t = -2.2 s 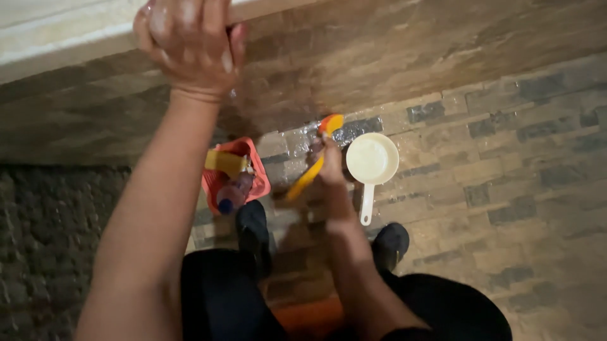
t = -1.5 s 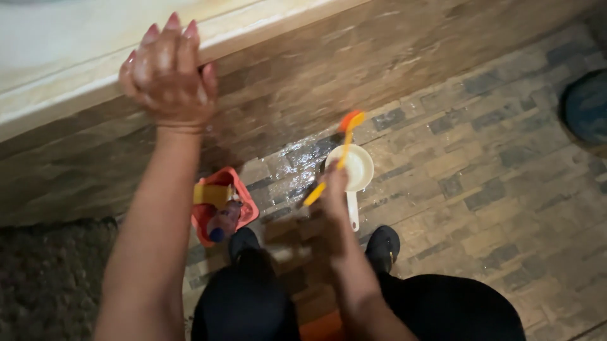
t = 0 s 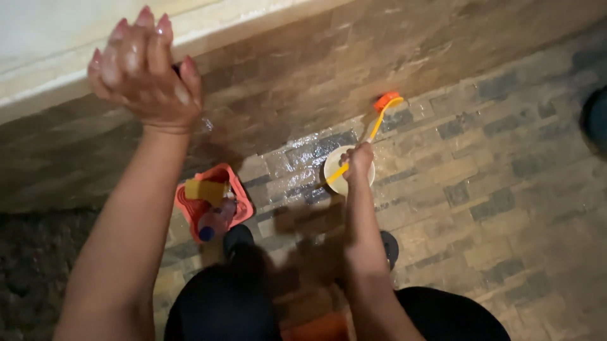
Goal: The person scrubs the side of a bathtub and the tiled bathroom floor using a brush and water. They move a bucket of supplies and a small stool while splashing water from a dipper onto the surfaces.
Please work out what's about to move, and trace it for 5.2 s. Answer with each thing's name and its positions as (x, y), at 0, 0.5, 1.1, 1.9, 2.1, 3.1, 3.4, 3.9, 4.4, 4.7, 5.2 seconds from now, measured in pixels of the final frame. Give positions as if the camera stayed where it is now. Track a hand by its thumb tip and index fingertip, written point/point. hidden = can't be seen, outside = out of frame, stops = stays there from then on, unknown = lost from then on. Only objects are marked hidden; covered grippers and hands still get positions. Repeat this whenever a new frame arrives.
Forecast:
yellow scrub brush with orange bristles: (369, 141) (354, 137) (315, 164) (320, 166) (293, 188) (329, 177) (324, 175) (308, 192) (331, 180) (305, 192) (320, 178)
left hand: (183, 61)/(162, 18) (176, 63)/(155, 21) (185, 72)/(156, 37) (255, 165)/(263, 153) (251, 161)/(258, 148) (248, 173)/(253, 163) (252, 163)/(258, 153) (263, 164)/(269, 154) (263, 165)/(269, 155) (267, 166)/(273, 156) (267, 168)/(275, 158)
right hand: (356, 143)/(349, 151) (334, 146)/(329, 154) (312, 156)/(307, 163) (303, 174)/(302, 181) (281, 196)/(282, 202) (322, 184)/(318, 188) (302, 196)/(307, 195) (308, 196)/(306, 196) (320, 186)/(314, 194) (302, 195)/(298, 203) (317, 180)/(312, 188)

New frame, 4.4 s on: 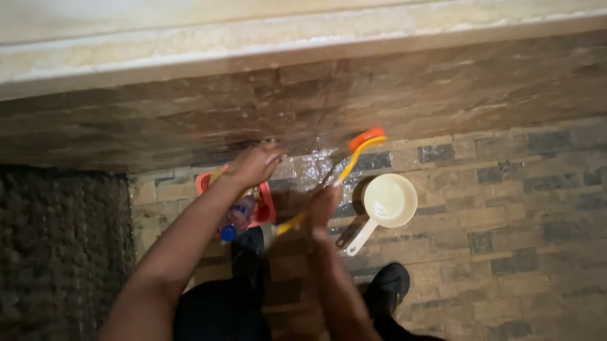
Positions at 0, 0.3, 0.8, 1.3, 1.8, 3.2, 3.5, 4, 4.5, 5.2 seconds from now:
yellow scrub brush with orange bristles: (335, 186) (307, 192) (324, 182) (340, 175) (329, 184) (333, 175) (339, 170) (326, 175) (332, 171) (338, 165)
right hand: (322, 190)/(314, 197) (303, 196)/(298, 203) (320, 183)/(314, 190) (330, 174)/(325, 180) (320, 180)/(317, 190) (335, 164)/(329, 173) (340, 161)/(333, 170) (330, 169)/(321, 176) (335, 161)/(326, 169) (332, 159)/(323, 167)

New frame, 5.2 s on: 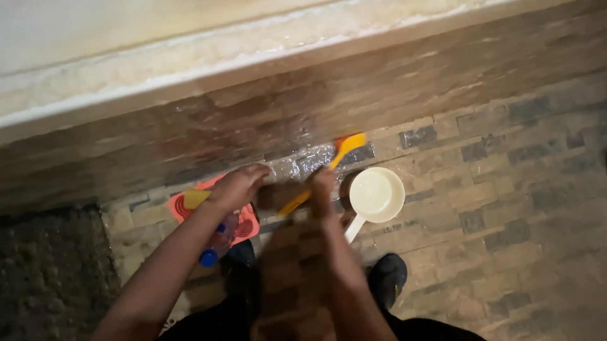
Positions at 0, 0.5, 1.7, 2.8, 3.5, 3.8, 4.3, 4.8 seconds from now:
yellow scrub brush with orange bristles: (327, 171) (316, 186) (385, 202) (346, 173) (341, 182) (379, 166) (360, 177) (342, 175)
left hand: (261, 184)/(269, 173) (261, 182)/(268, 170) (310, 161)/(309, 159) (280, 142)/(278, 139) (278, 149)/(277, 147) stops
right hand: (321, 167)/(313, 176) (312, 179)/(306, 190) (385, 192)/(384, 194) (353, 164)/(345, 171) (365, 164)/(359, 169) (378, 162)/(368, 168) (370, 166)/(369, 166) (365, 162)/(361, 166)

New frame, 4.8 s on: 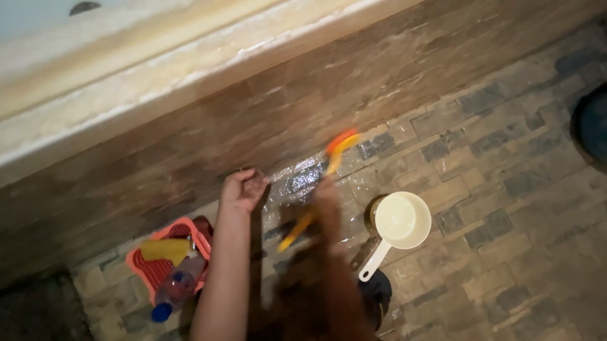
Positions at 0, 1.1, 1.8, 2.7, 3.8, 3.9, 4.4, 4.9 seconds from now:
yellow scrub brush with orange bristles: (323, 184) (292, 206) (272, 212) (287, 210) (256, 224) (276, 219) (300, 201) (306, 188)
left hand: (251, 171)/(250, 169) (242, 208)/(240, 190) (196, 219)/(193, 199) (202, 224)/(200, 202) (210, 224)/(209, 202) (214, 225)/(213, 203) (222, 225)/(220, 201) (228, 224)/(225, 202)
right hand: (345, 168)/(342, 172) (300, 189)/(291, 200) (286, 194)/(280, 207) (289, 197)/(281, 204) (265, 216)/(254, 226) (283, 204)/(272, 215) (296, 203)/(289, 207) (299, 196)/(294, 195)

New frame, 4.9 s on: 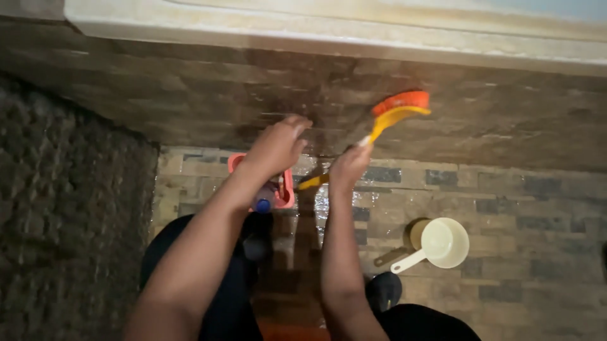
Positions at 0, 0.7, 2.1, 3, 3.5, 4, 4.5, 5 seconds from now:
yellow scrub brush with orange bristles: (363, 146) (381, 144) (325, 158) (341, 147) (364, 139) (364, 144) (430, 135) (453, 137)
left hand: (304, 142)/(308, 124) (307, 144)/(311, 125) (312, 146)/(317, 125) (314, 141)/(321, 119) (323, 141)/(331, 123) (338, 120)/(367, 101) (351, 118)/(385, 102) (359, 120)/(395, 103)
right hand: (355, 150)/(349, 150) (372, 148)/(373, 144) (332, 156)/(332, 148) (356, 145)/(357, 140) (379, 136)/(376, 132) (382, 138)/(377, 135) (432, 132)/(430, 129) (448, 130)/(436, 130)

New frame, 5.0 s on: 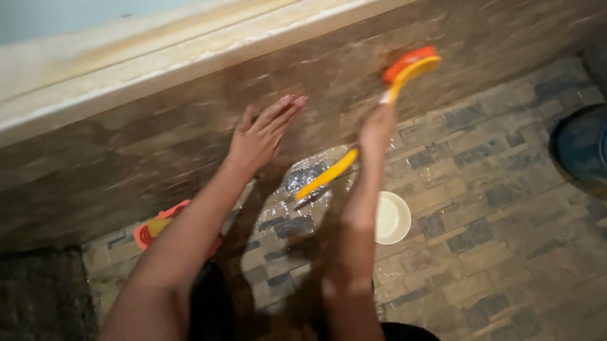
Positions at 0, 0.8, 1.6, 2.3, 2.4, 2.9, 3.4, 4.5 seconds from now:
yellow scrub brush with orange bristles: (378, 116) (305, 165) (278, 175) (301, 158) (301, 166) (294, 161) (323, 138) (318, 172)
left hand: (279, 128)/(301, 104) (269, 186)/(278, 148) (236, 198)/(238, 166) (230, 198)/(231, 170) (231, 198)/(232, 170) (235, 207)/(241, 179) (241, 201)/(247, 174) (241, 201)/(245, 176)
right hand: (371, 111)/(363, 114) (306, 159)/(302, 155) (278, 166)/(276, 168) (298, 155)/(302, 158) (297, 160)/(301, 163) (293, 162)/(291, 165) (317, 146)/(314, 148) (322, 164)/(316, 167)

